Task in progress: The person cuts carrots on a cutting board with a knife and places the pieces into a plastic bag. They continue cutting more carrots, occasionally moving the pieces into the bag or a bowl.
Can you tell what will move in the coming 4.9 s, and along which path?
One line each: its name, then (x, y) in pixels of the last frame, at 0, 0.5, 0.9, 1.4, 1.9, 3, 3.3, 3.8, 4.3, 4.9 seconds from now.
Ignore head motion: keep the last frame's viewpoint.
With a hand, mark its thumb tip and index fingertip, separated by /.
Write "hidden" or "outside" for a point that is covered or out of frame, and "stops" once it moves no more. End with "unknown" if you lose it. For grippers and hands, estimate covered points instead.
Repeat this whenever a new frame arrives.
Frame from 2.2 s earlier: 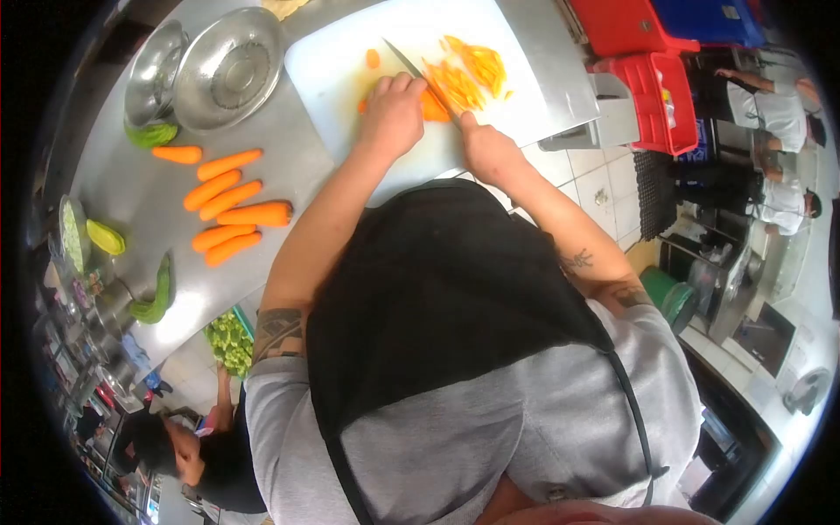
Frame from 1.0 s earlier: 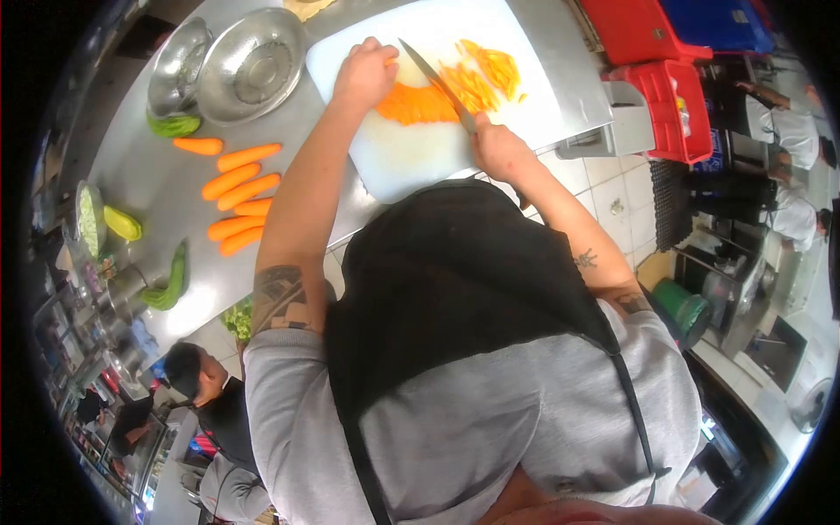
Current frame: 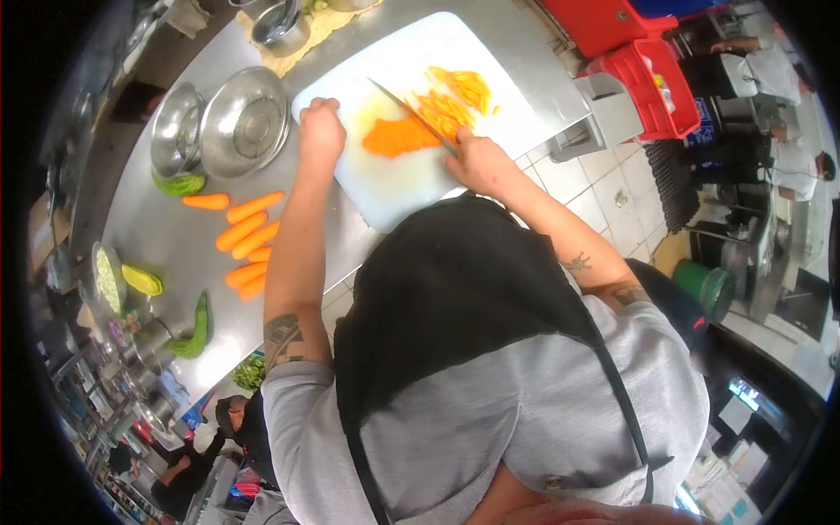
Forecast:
chef's knife with orange handle: (423, 121) (444, 116) (443, 114) (423, 107) (423, 107) (423, 107) (423, 107) (423, 107) (423, 107) (422, 118)
small carrot end piece: (316, 104) (401, 113) (431, 114) (471, 118) (816, 278) hidden hidden hidden hidden hidden
left hand: (332, 115)/(335, 105) (398, 122)/(401, 104) (412, 133)/(410, 121) (458, 126)/(454, 114) (531, 144)/(533, 136) (558, 168)/(559, 161) (503, 166)/(504, 159) (443, 154)/(441, 147) (366, 171)/(362, 164) (408, 144)/(406, 130)
right hand: (448, 159)/(463, 143) (484, 160)/(485, 145) (471, 142)/(468, 130) (473, 134)/(476, 120) (797, 250)/(807, 261) unknown

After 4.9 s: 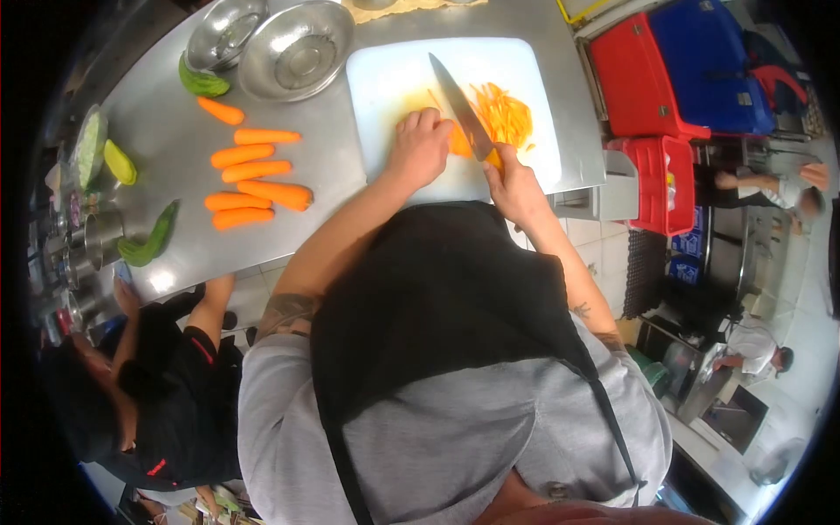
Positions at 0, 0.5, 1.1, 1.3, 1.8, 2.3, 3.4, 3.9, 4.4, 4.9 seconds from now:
chef's knife with orange handle: (470, 125) (473, 143) (469, 142) (462, 132) (464, 136) (464, 144) (463, 149) (454, 138) stops
left hand: (445, 142)/(449, 128) (444, 140)/(450, 125) (447, 139)/(450, 122) (445, 137)/(451, 122) (440, 134)/(447, 122) (441, 134)/(445, 122) (441, 132)/(444, 123) (424, 130)/(427, 121) (429, 131)/(434, 117) (429, 131)/(434, 118)
right hand: (493, 173)/(500, 162) (499, 192)/(507, 179) (499, 191)/(499, 182) (489, 182)/(488, 174) (493, 180)/(491, 172) (487, 193)/(492, 186) (489, 192)/(491, 183) (480, 183)/(480, 174) (480, 179)/(481, 172) (471, 180)/(470, 177)

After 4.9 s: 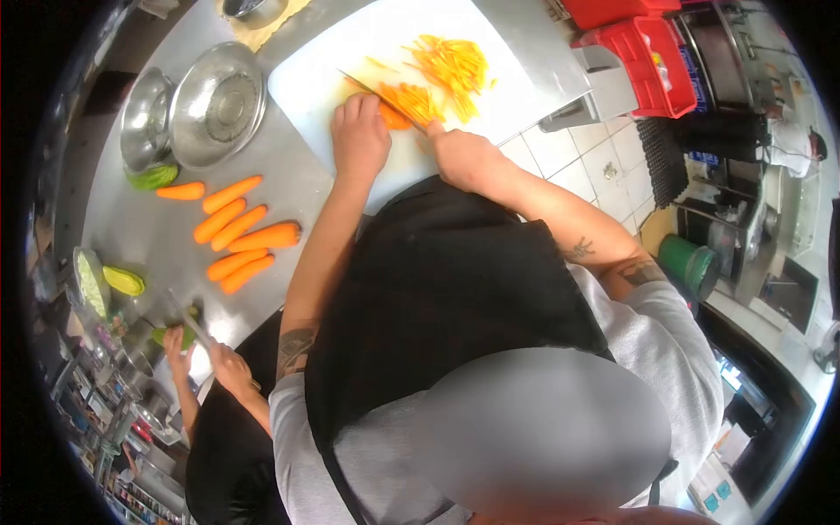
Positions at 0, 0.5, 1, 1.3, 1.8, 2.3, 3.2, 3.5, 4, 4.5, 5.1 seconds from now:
chef's knife with orange handle: (399, 109) (388, 104) (388, 107) (387, 109) (389, 110) (383, 109) (383, 120) stops
left hand: (377, 115)/(376, 100) (376, 110)/(375, 103) (375, 111)/(374, 102) (370, 116)/(370, 106) (371, 121)/(371, 113) (371, 122)/(371, 110) (366, 125)/(368, 115) (349, 135)/(349, 122) (359, 126)/(359, 116) stops
right hand: (440, 148)/(439, 144) (432, 141)/(428, 135) (434, 137)/(429, 130) (433, 147)/(429, 137) (432, 145)/(429, 137) (428, 144)/(422, 135) (425, 156)/(423, 145) (425, 153)/(422, 143) (424, 153)/(421, 142) (432, 163)/(430, 153) (423, 155)/(421, 145)

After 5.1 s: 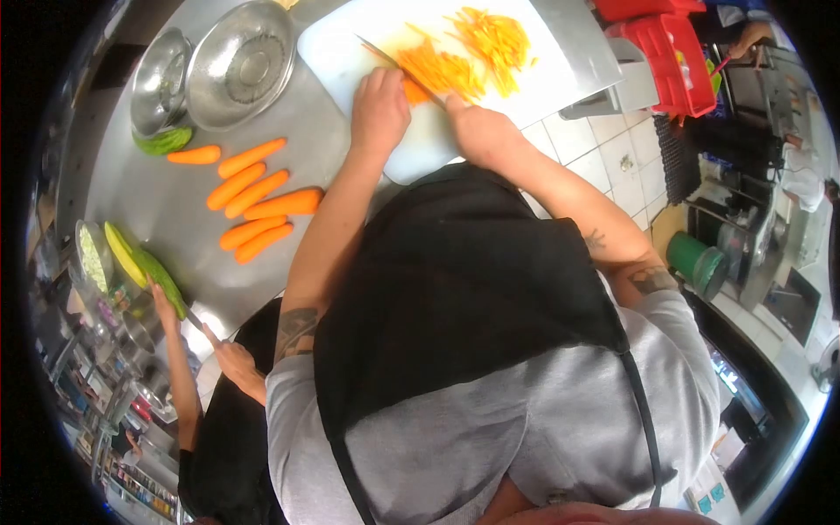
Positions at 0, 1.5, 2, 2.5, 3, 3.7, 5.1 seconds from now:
chef's knife with orange handle: (421, 85) (405, 85) (413, 97) (407, 94) (445, 92) (548, 60) (511, 25)
pile of cut carrot strips: (472, 55) (472, 55) (472, 55) (472, 55) (463, 48) (458, 42) (439, 32)
left hand: (400, 86)/(401, 76) (393, 94)/(392, 87) (391, 96)/(391, 89) (391, 96)/(390, 89) (456, 129)/(452, 73) (476, 53)/outside (533, 141)/(540, 107)
right hand: (464, 124)/(461, 115) (449, 125)/(447, 115) (458, 140)/(455, 129) (449, 134)/(446, 125) (500, 129)/(497, 84) (569, 91)/(567, 77) (578, 222)/(579, 221)

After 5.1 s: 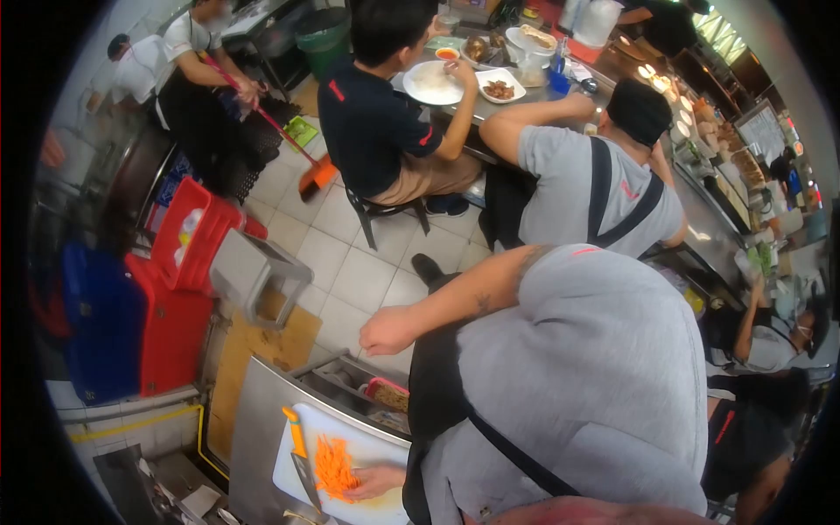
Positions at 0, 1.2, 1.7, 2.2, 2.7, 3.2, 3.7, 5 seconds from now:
clear plastic bag: hidden (597, 24) (596, 10) outside (354, 358) (398, 488) (374, 510) (388, 388)
left hand: (352, 417)/(330, 429) (459, 87)/(456, 76) (441, 80)/(441, 71) (334, 174)/(342, 175) (367, 354)/(344, 352) (427, 483)/(412, 493) (397, 487)/(384, 490) (378, 456)/(360, 427)
right hand: (372, 355)/(371, 348) (604, 19)/(610, 24) outside outside (386, 346)/(374, 343) (387, 492)/(391, 489) (404, 484)/(348, 514) (445, 382)/(446, 380)

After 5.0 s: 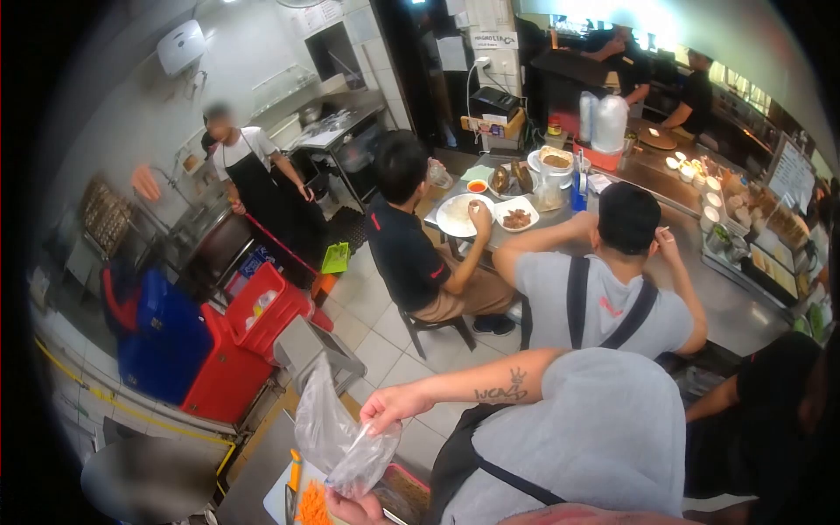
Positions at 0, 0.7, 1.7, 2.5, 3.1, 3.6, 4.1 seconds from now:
clear plastic bag: (344, 436) outside outside outside stops
left hand: (329, 484)/(327, 464) outside outside outside outside outside outside
right hand: (369, 436)/(374, 437) outside outside outside outside outside (288, 483)/(282, 480)

